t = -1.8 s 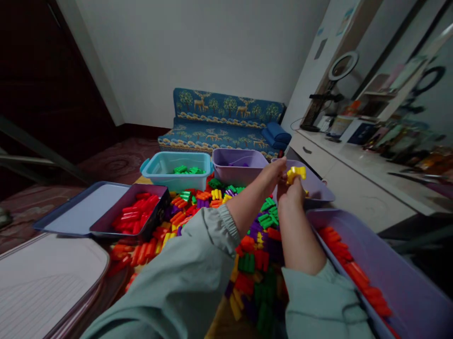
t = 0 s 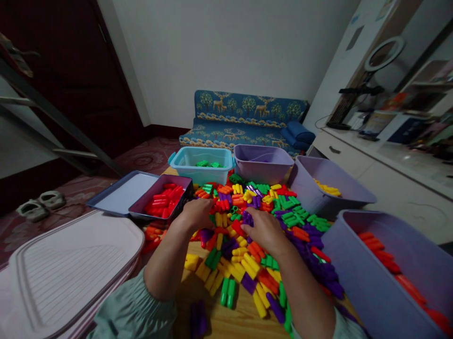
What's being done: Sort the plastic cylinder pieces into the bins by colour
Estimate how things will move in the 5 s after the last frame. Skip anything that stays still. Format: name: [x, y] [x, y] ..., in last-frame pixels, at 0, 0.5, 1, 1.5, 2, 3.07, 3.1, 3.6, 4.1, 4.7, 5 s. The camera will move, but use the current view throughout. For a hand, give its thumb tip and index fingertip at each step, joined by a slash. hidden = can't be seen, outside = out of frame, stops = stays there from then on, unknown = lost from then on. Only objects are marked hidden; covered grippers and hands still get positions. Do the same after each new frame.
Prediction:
bunch of purple cylinder pieces: [247, 219] [248, 214] [249, 214] [241, 195] [244, 202] [249, 204] [249, 204] [272, 202] [258, 201] [247, 201] [254, 167]
left hand: [211, 226]/[213, 210] [228, 202]/[231, 193] [225, 211]/[232, 208] [234, 191]/[227, 184] [235, 192]/[236, 189] [250, 201]/[246, 197] [250, 201]/[246, 197] [240, 208]/[245, 199] [245, 205]/[245, 200] [244, 202]/[243, 192] [248, 157]/[251, 156]
right hand: [244, 226]/[245, 214] [240, 218]/[247, 211] [241, 219]/[247, 210] [255, 196]/[251, 196] [258, 197]/[256, 201] [247, 206]/[245, 201] [248, 207]/[245, 202] [270, 198]/[271, 201] [261, 201]/[262, 199] [244, 207]/[247, 191] [252, 171]/[253, 165]

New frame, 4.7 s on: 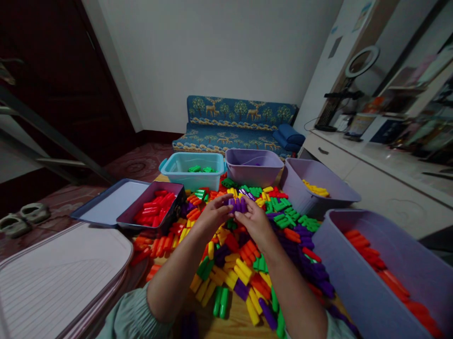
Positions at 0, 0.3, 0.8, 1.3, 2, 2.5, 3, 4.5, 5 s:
bunch of purple cylinder pieces: [238, 205] [244, 172] hidden hidden hidden hidden hidden hidden hidden
left hand: [235, 206]/[234, 196] [237, 162]/[241, 160] [241, 183]/[242, 177] [198, 207]/[199, 192] [222, 212]/[225, 201] [228, 221]/[230, 205] [226, 218]/[227, 206] stops
right hand: [235, 212]/[238, 196] [241, 176]/[242, 170] [254, 184]/[254, 179] [251, 210]/[249, 206] [244, 218]/[241, 203] [245, 215]/[241, 203] [276, 213]/[285, 203] [276, 212]/[283, 211] [247, 214]/[244, 203]

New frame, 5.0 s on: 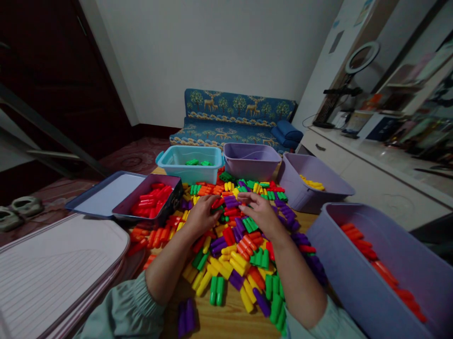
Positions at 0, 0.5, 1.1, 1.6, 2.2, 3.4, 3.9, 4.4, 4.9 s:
bunch of purple cylinder pieces: hidden hidden hidden [270, 218] hidden [233, 200] [219, 199] [217, 200] [229, 223]
left hand: [220, 210]/[221, 198] [211, 208]/[216, 199] [214, 209]/[220, 199] [223, 210]/[222, 199] [222, 212]/[223, 201] [231, 207]/[229, 199] [221, 198]/[220, 198] [216, 199]/[216, 194] [224, 228]/[236, 221]

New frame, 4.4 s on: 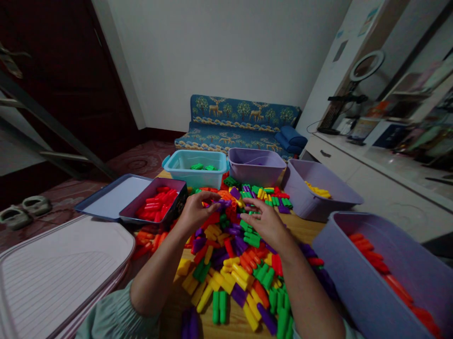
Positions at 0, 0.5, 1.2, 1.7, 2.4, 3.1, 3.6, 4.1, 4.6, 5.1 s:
bunch of purple cylinder pieces: [222, 205] [234, 229] [224, 199] [220, 199] [235, 203] [237, 200] [251, 155] hidden hidden hidden
left hand: [221, 204]/[221, 199] [229, 234]/[240, 227] [229, 202]/[227, 199] [223, 204]/[220, 200] [229, 203]/[227, 204] [232, 201]/[235, 196] [250, 146]/[250, 147] [244, 172]/[244, 170] [230, 209]/[236, 205] [236, 213]/[241, 205]
right hand: [242, 214]/[241, 200] [244, 246]/[243, 230] [245, 212]/[243, 200] [228, 257]/[220, 254] [239, 206]/[241, 206] [242, 205]/[242, 196] [257, 159]/[258, 155] [252, 183]/[251, 178] [251, 225]/[256, 204] [249, 218]/[249, 209]

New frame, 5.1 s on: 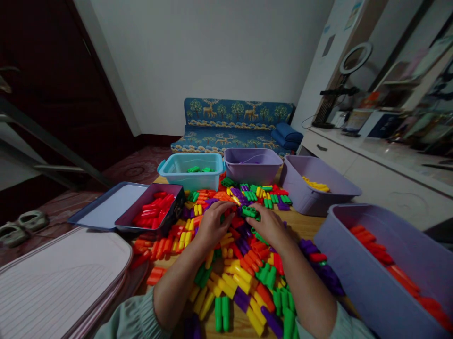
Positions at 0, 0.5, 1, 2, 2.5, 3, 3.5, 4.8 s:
bunch of green cylinder pieces: [249, 213] [235, 211] [231, 205] [232, 210] [220, 195] [203, 169] hidden hidden
bunch of red cylinder pieces: hidden hidden hidden hidden hidden hidden [211, 220] [210, 205]
left hand: [235, 213]/[239, 205] [239, 214]/[237, 201] [229, 204]/[226, 199] [232, 205]/[233, 198] [208, 189]/[216, 189] [200, 144]/[197, 143] [214, 229]/[215, 215] [219, 202]/[216, 198]
right hand: [249, 218]/[248, 208] [239, 219]/[234, 206] [243, 214]/[241, 205] [235, 216]/[231, 207] [223, 200]/[221, 197] [210, 167]/[211, 159] [241, 219]/[238, 213] [236, 228]/[225, 218]

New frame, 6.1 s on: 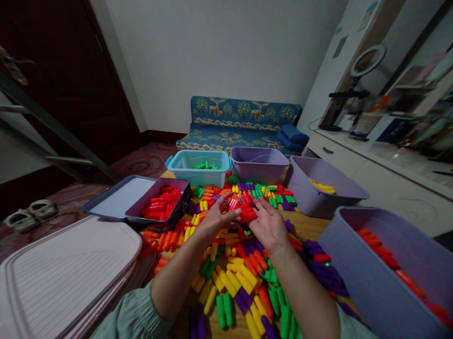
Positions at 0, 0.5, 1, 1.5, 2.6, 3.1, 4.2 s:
bunch of red cylinder pieces: [241, 209] [240, 208] [231, 204] [236, 206] [225, 196] [161, 192] hidden
left hand: [242, 210]/[234, 192] [243, 213]/[236, 195] [237, 208]/[231, 195] [237, 205]/[237, 195] [226, 197]/[224, 192] [159, 188]/[158, 183] [218, 213]/[224, 203]
right hand: [258, 198]/[253, 192] [268, 194]/[252, 191] [240, 209]/[240, 200] [243, 209]/[245, 206] [236, 213]/[237, 199] [249, 204]/[249, 199] [256, 239]/[253, 232]

